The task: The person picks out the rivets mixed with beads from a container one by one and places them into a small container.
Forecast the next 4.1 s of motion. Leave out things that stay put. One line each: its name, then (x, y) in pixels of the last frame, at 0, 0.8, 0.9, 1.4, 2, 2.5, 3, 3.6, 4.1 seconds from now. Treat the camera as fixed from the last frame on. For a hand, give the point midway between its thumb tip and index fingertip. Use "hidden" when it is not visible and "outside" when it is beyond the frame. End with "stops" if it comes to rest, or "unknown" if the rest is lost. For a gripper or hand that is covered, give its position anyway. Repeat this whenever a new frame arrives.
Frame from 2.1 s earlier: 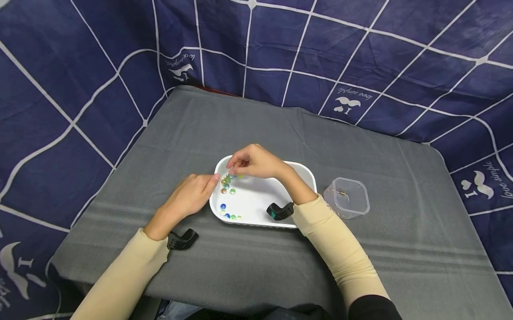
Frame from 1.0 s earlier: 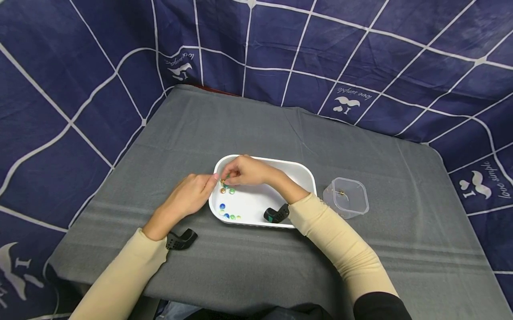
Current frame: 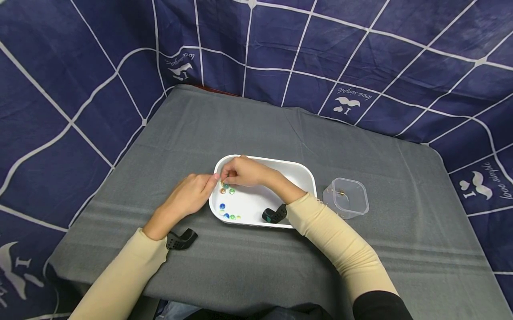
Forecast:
small brass rivet: (222, 184) (223, 184) (224, 184) (226, 182) (230, 178) (235, 174) (255, 166) (277, 166) (295, 166)
right hand: (219, 184) (222, 184) (222, 183) (226, 181) (231, 179) (237, 175) (257, 169) (279, 168) (299, 168)

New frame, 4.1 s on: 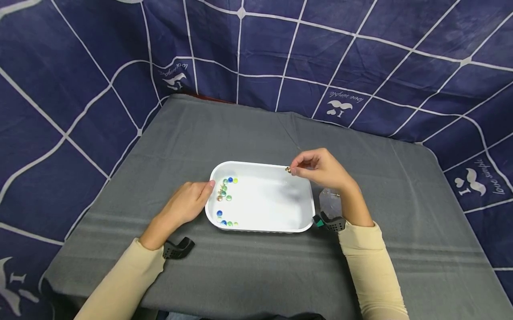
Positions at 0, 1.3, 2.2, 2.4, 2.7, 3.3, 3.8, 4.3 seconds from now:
small brass rivet: (288, 169) (318, 170) (337, 168) (342, 168) (350, 171) (357, 175) (359, 174) (361, 177)
right hand: (291, 171) (321, 172) (341, 171) (346, 172) (354, 174) (362, 177) stops

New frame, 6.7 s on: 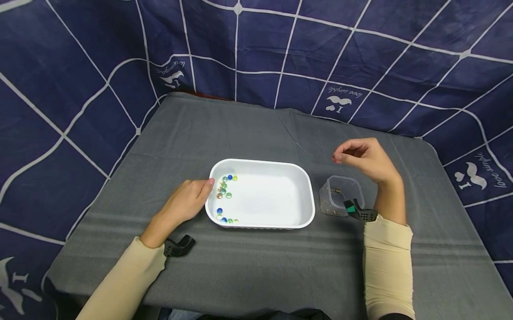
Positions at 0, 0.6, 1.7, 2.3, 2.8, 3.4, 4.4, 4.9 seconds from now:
right hand: (336, 156) (323, 154) (293, 151) (280, 151) (265, 151) (252, 153) (232, 154) (222, 160)

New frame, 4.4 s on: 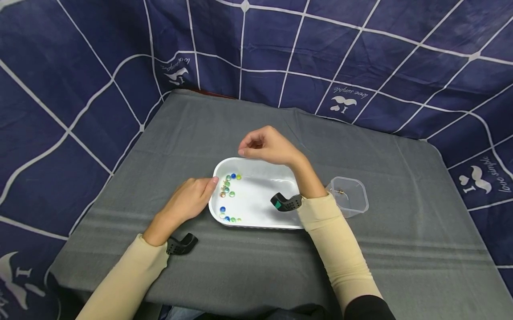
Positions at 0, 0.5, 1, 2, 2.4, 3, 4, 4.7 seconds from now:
right hand: (237, 153) (227, 159) (224, 168) (223, 183) (224, 184) (220, 186) (220, 188) (228, 188)

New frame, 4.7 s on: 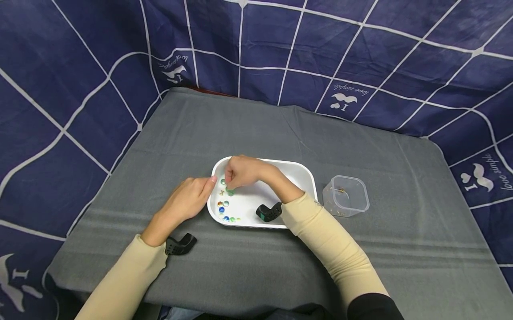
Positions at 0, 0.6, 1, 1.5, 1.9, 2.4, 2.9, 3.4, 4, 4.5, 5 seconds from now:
small brass rivet: hidden (229, 182) (232, 180) (235, 175) (240, 173) (250, 171) (260, 171) (273, 169) (287, 168) (300, 169) (313, 171)
right hand: (227, 188) (227, 183) (229, 180) (232, 177) (238, 174) (248, 172) (259, 174) (272, 171) (287, 170) (301, 171) (312, 173)

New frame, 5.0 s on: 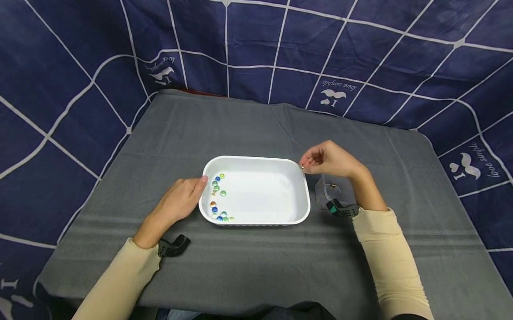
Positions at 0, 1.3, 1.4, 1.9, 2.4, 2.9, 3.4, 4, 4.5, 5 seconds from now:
small brass rivet: (302, 167) (339, 175) (340, 175) (344, 176) (345, 178) hidden hidden hidden hidden hidden
right hand: (302, 169) (340, 177) (342, 178) (347, 179) (348, 179) (347, 178) (343, 176) (335, 173) (323, 166) (301, 159)

